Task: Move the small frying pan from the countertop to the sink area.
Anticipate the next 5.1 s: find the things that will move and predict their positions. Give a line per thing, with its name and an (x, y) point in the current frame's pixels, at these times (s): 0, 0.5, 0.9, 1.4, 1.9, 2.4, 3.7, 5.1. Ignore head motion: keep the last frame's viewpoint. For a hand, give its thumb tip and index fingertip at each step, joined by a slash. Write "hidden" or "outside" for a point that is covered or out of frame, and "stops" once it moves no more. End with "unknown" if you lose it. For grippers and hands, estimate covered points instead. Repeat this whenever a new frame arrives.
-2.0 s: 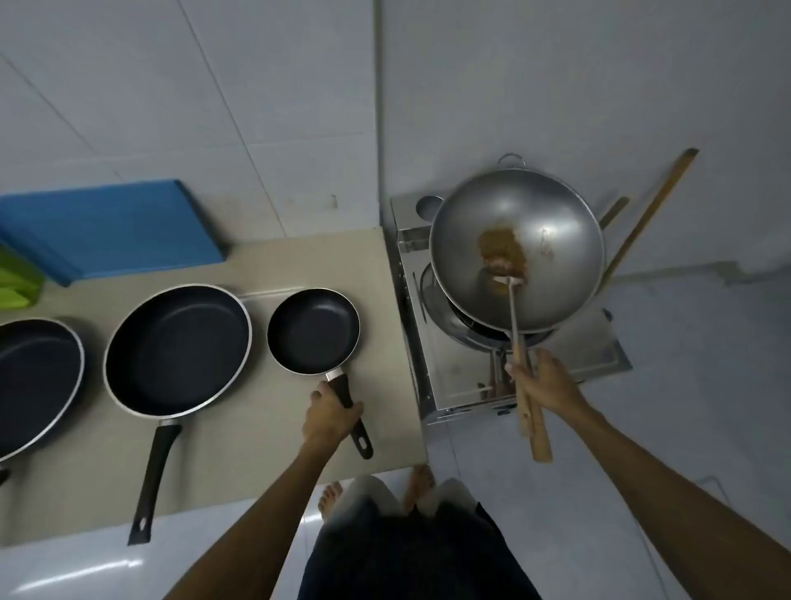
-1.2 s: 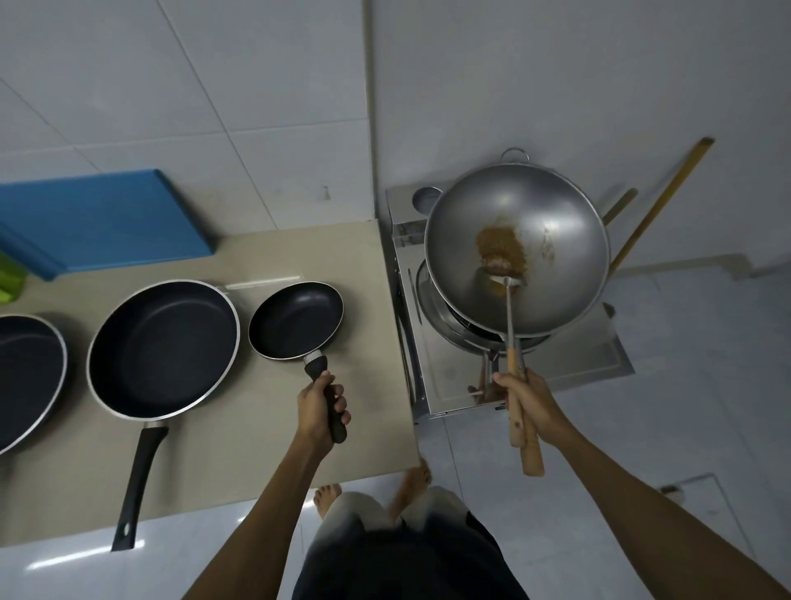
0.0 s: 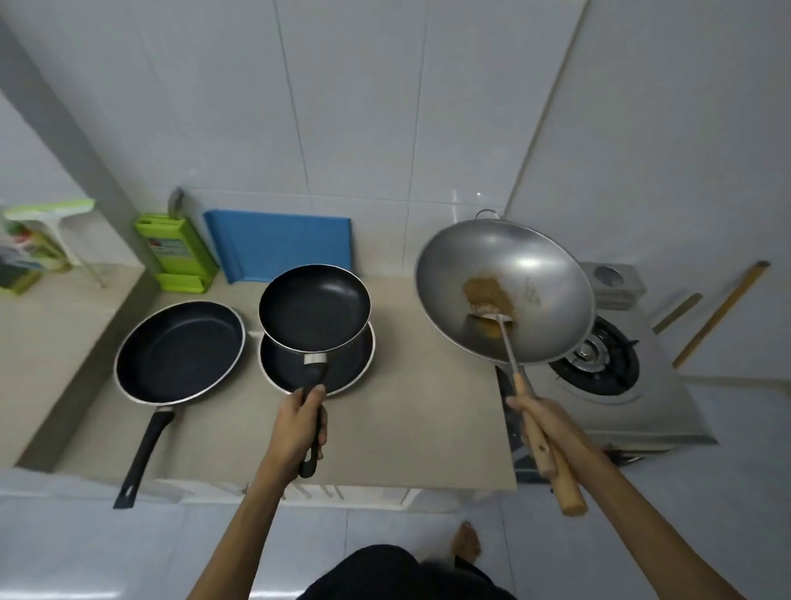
small black frying pan: (315, 310) (74, 362) outside outside outside outside outside outside
steel wok with wooden-handled spatula: (504, 292) (330, 282) (161, 280) outside outside outside outside outside
left hand: (322, 389)/(322, 414) (103, 449)/(109, 476) outside outside outside outside outside outside
right hand: (506, 404)/(517, 419) (346, 401)/(362, 410) (186, 390)/(217, 392) (5, 387)/(46, 387) outside outside outside outside

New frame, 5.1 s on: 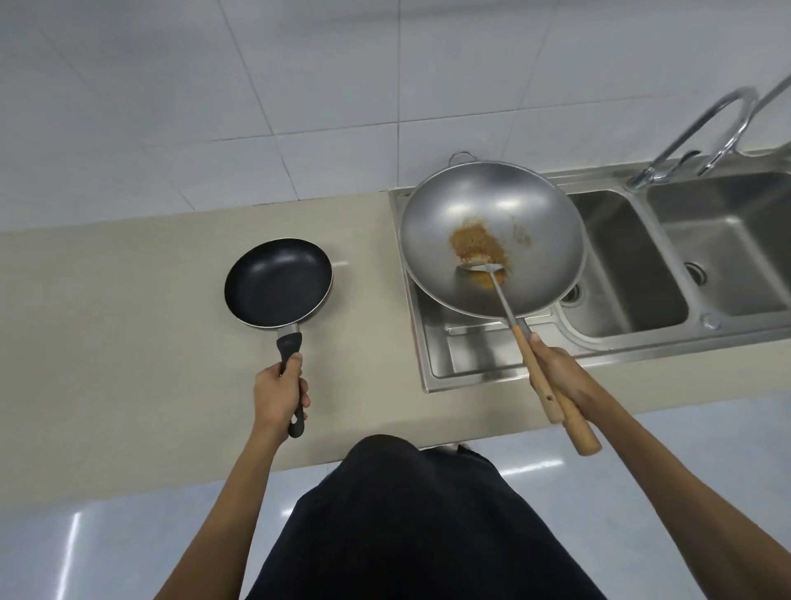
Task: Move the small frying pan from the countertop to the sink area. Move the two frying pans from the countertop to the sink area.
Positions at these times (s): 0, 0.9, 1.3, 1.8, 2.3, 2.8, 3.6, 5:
small black frying pan: (279, 286) (259, 253) (253, 253) (252, 256) (254, 258) (254, 258) hidden hidden
left hand: (296, 358)/(301, 379) (274, 322)/(277, 342) (265, 320)/(267, 341) (264, 323)/(269, 341) (269, 340)/(244, 332) (400, 338)/(380, 313) outside/(788, 288) outside
right hand: (531, 331)/(525, 372) (512, 333)/(503, 367) (502, 332)/(494, 365) (501, 335)/(497, 366) (483, 375)/(510, 355) (551, 364)/(560, 358) outside outside

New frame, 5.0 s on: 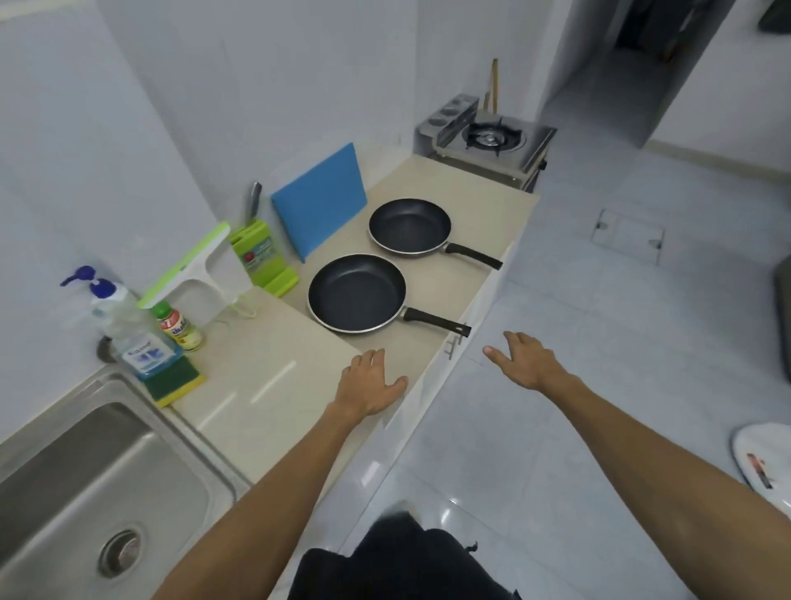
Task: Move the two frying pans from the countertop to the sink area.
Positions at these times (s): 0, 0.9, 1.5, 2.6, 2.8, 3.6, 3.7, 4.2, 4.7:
large black frying pan: (357, 294) (357, 294) (357, 294) (358, 294) (357, 295) (365, 279) (360, 277) (279, 332) outside
medium black frying pan: (410, 228) (410, 228) (410, 228) (411, 226) (412, 226) (420, 215) (425, 212) (374, 228) (244, 356)
left hand: (403, 377)/(377, 352) (449, 300)/(416, 290) (447, 305)/(414, 317) (419, 307)/(434, 314) (416, 307)/(428, 310) (419, 287)/(432, 292) (421, 283)/(432, 289) (380, 329)/(396, 332) outside/(330, 591)
right hand: (488, 348)/(508, 335) (489, 269)/(491, 252) (477, 254)/(473, 241) (457, 253)/(464, 258) (453, 247)/(460, 255) (461, 229)/(469, 235) (466, 228)/(474, 233) (443, 244)/(451, 249) (361, 367)/(376, 371)

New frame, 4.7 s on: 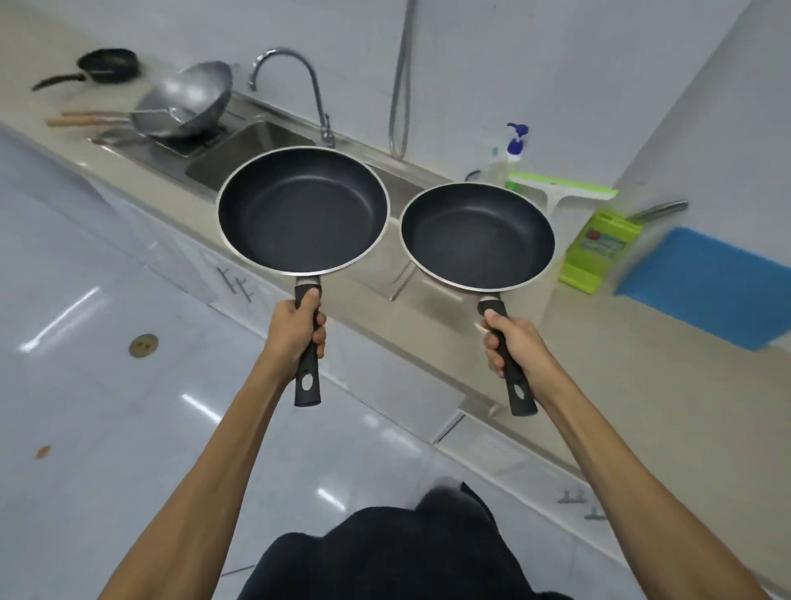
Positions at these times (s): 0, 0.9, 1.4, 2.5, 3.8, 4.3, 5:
large black frying pan: (303, 212) (16, 176) outside outside outside outside outside
medium black frying pan: (477, 238) (220, 133) (102, 87) (24, 46) (38, 49) (48, 50) (56, 51)
left hand: (317, 291)/(322, 310) (44, 220)/(60, 232) outside outside outside outside outside
right hand: (486, 314)/(486, 329) (225, 169)/(231, 180) (87, 119)/(93, 132) outside outside outside outside

